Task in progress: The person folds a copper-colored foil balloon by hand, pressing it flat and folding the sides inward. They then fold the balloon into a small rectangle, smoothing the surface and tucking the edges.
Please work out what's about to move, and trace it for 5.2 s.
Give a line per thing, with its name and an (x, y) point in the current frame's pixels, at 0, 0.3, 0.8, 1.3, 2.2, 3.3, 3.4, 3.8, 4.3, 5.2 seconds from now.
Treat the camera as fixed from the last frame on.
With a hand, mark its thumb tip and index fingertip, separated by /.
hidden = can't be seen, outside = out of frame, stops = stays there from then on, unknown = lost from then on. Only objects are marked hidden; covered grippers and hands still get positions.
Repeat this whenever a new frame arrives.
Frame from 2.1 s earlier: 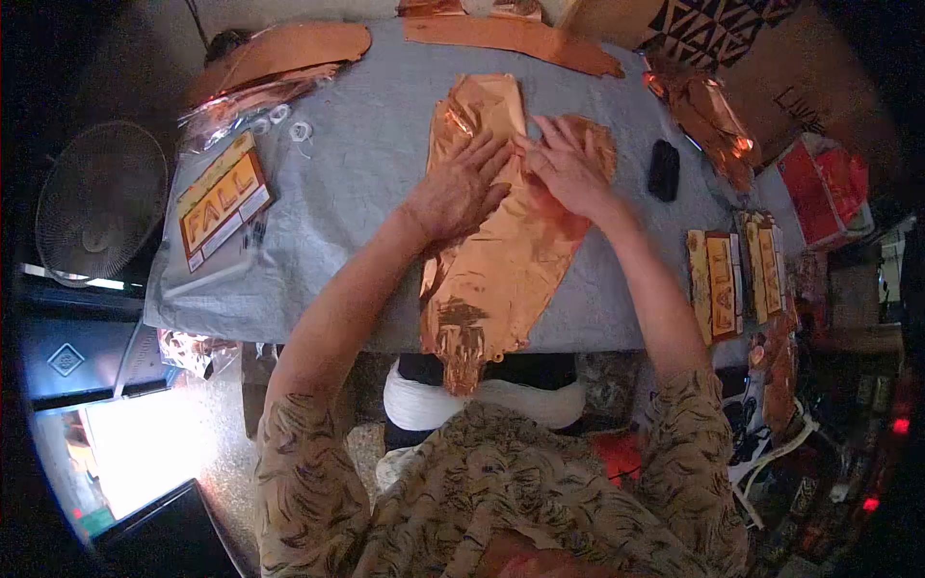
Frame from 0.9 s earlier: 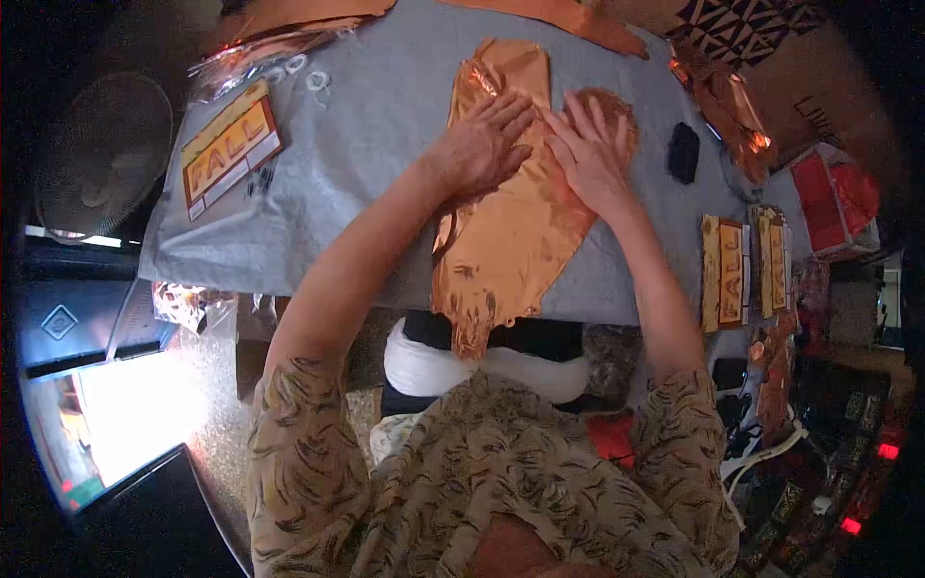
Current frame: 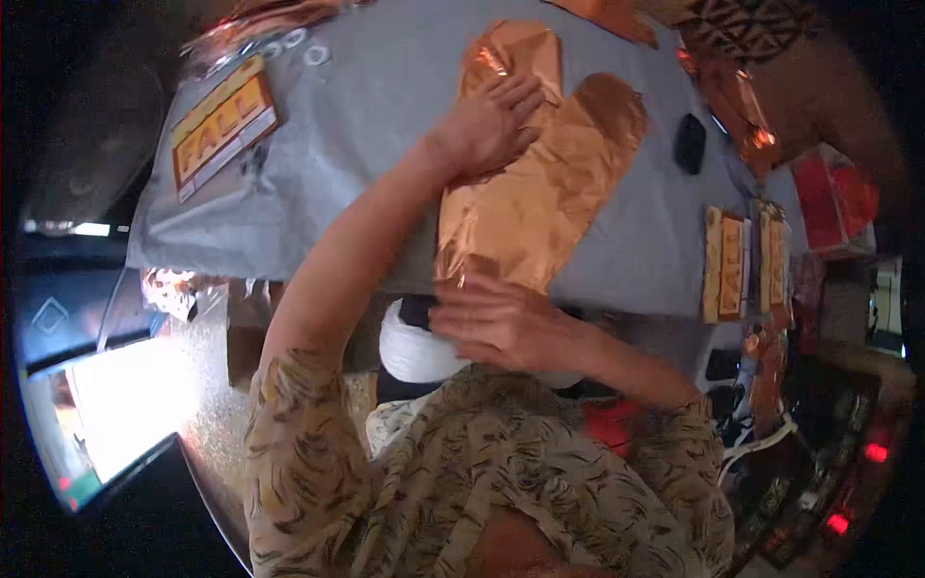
copper foil balloon: (517, 173) (527, 180) (514, 176) (512, 174) (506, 171) (503, 164) (498, 168) (497, 172) (500, 167) (496, 150)
left hand: (537, 132)/(539, 91) (538, 132)/(542, 92) (535, 130)/(539, 92) (538, 131)/(542, 91) (527, 133)/(544, 96) (522, 65)/(548, 34) (542, 88)/(570, 72) (538, 96)/(560, 83) (552, 98)/(566, 85) (548, 91)/(560, 79)
right hand: (459, 353)/(438, 325) (631, 162)/(651, 166) (604, 95)/(616, 103) (596, 139)/(605, 110) (545, 135)/(556, 101) (519, 139)/(528, 101) (522, 144)/(529, 108) (513, 146)/(528, 106) (459, 268)/(442, 213) (493, 164)/(513, 109)

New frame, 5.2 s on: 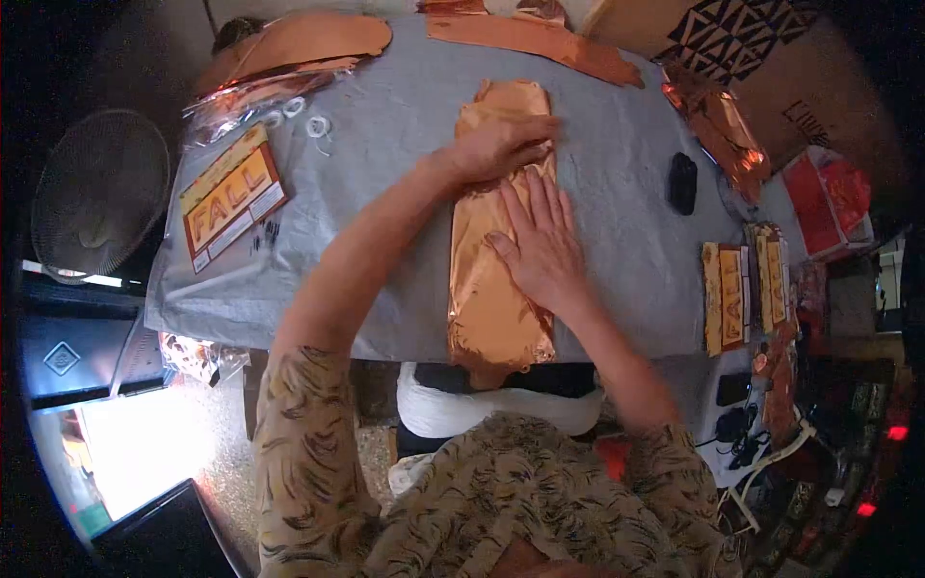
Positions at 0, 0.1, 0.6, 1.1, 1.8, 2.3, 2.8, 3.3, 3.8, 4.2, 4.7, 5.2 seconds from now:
copper foil balloon: (497, 220) (499, 217) (500, 217) (501, 217) (503, 220) (508, 220) (508, 226) (510, 222) (508, 144) (510, 148) (511, 156) (509, 160)
left hand: (542, 155)/(553, 140) (537, 162)/(554, 145) (538, 158)/(553, 120) (537, 158)/(552, 118) (537, 159)/(555, 122) (464, 217)/(495, 200) (461, 248)/(518, 226) (478, 247)/(509, 217) (489, 156)/(475, 166) (491, 154)/(476, 190) (466, 196)/(452, 195) (462, 195)/(450, 194)
right hand: (495, 235)/(510, 178) (495, 233)/(508, 178) (487, 257)/(474, 210) (529, 242)/(523, 202) (548, 263)/(528, 235) (550, 263)/(527, 236) (549, 263)/(527, 234) (559, 238)/(543, 205) (551, 207)/(555, 193) (550, 214)/(561, 210) (552, 208)/(560, 206) (548, 218)/(558, 207)

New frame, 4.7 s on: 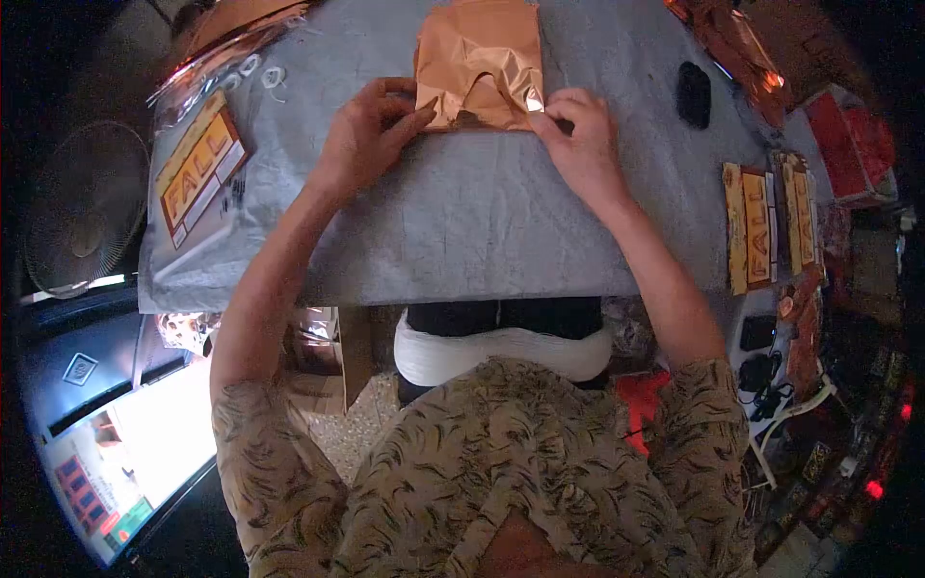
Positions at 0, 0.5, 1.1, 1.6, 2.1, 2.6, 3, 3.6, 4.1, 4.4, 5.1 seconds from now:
copper foil balloon: (478, 65) (476, 70) (478, 88) (478, 70) (480, 63) (465, 61) (464, 64) (474, 63) (480, 69) (481, 67) outside
left hand: (428, 114)/(416, 116) (425, 115)/(415, 116) (431, 121)/(419, 119) (432, 120)/(415, 129) (436, 124)/(424, 125) (432, 123)/(424, 125) (431, 123)/(420, 125) (465, 129)/(458, 69) (432, 127)/(442, 80) (431, 127)/(439, 78) (395, 95)/(347, 30)
right hand: (536, 119)/(546, 117) (531, 130)/(542, 117) (530, 125)/(543, 115) (538, 109)/(547, 111) (529, 82)/(543, 92) (496, 76)/(510, 33) (484, 69)/(507, 32) (487, 71)/(515, 32) (524, 32)/(538, 14) (526, 15)/(536, 9) outside

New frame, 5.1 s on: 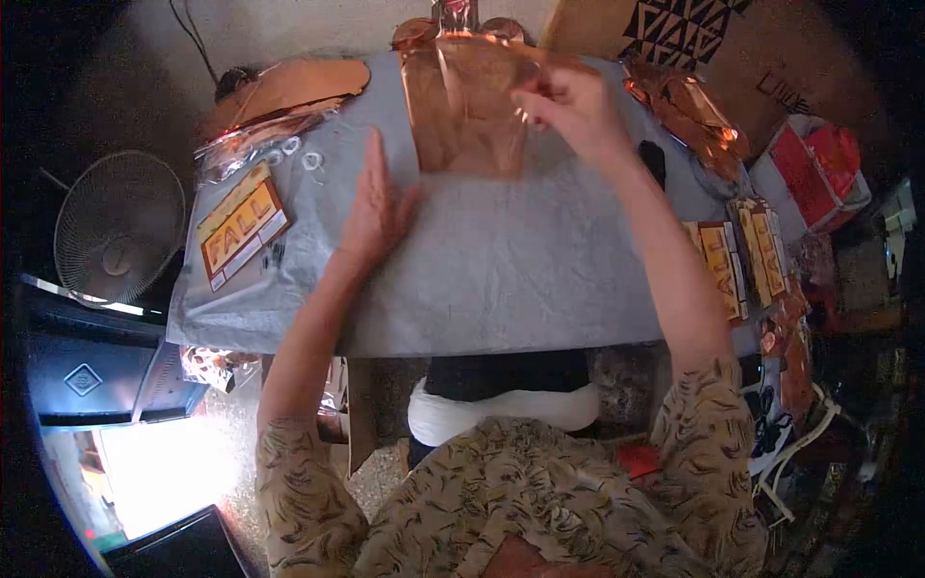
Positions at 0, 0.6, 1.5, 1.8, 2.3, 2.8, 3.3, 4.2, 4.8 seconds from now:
copper foil balloon: (465, 104) (507, 251) (493, 253) stops
left hand: (413, 189)/(380, 134) (470, 247)/(492, 218) (457, 192)/(435, 183) (454, 190)/(432, 178) (462, 201)/(442, 174) (463, 198)/(449, 180) (460, 200)/(451, 174) (458, 201)/(456, 171) (441, 196)/(434, 172)
right hand: (514, 104)/(518, 110) (567, 250)/(566, 218) (507, 238)/(537, 190) (505, 237)/(538, 188) (510, 233)/(548, 186) (505, 219)/(535, 172) (496, 225)/(522, 178) (496, 230)/(512, 185) (499, 231)/(508, 189)

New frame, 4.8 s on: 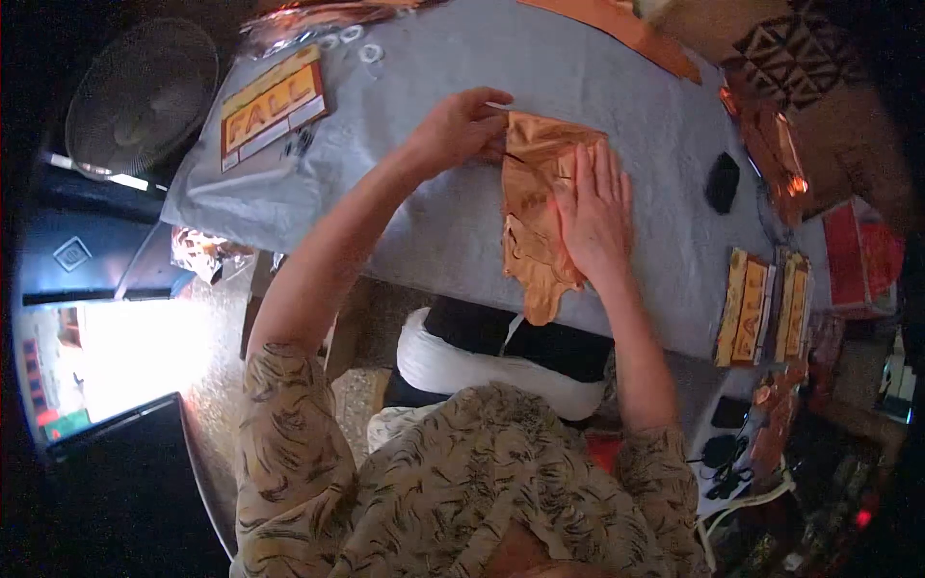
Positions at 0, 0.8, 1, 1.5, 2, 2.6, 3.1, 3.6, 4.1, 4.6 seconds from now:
left hand: (512, 127)/(509, 99) (512, 110)/(513, 101) (512, 108)/(516, 100) (507, 108)/(515, 99) (508, 107)/(513, 97) (549, 178)/(572, 134) (546, 186)/(568, 138) (548, 188)/(568, 138) (549, 187)/(569, 137) (522, 117)/(522, 82)
right hand: (561, 185)/(584, 145) (560, 177)/(583, 137) (557, 178)/(582, 139) (558, 177)/(583, 138) (562, 179)/(586, 139) (559, 184)/(589, 144) (570, 172)/(597, 133) (580, 205)/(606, 163) (571, 170)/(614, 133) (566, 174)/(597, 142)

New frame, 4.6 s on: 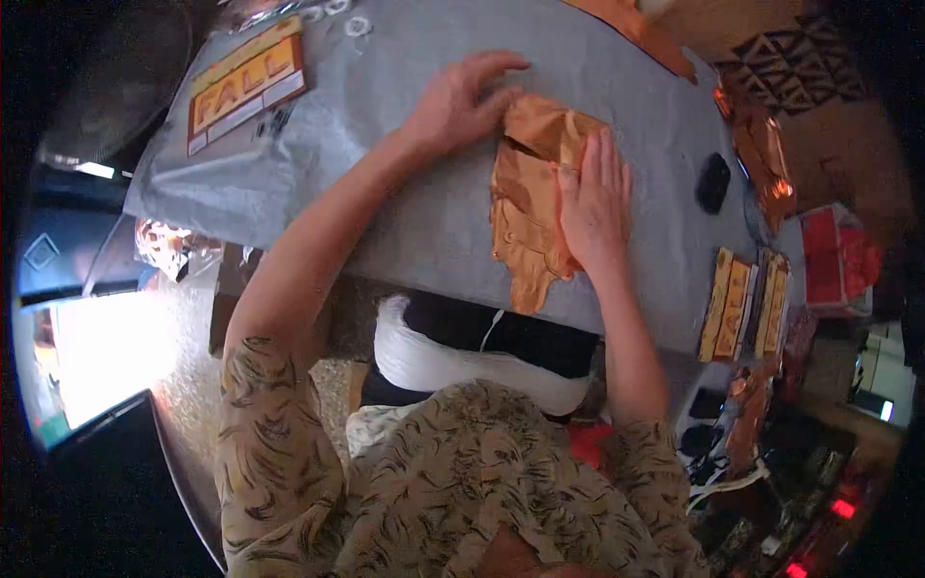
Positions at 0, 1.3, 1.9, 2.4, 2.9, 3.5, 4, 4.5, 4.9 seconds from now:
left hand: (524, 104)/(525, 66) (520, 127)/(513, 106) (518, 123)/(516, 109) (495, 190)/(519, 125) (496, 101)/(500, 81) (506, 92)/(505, 83) (502, 90)/(505, 82) (499, 139)/(540, 119) (493, 146)/(533, 131)

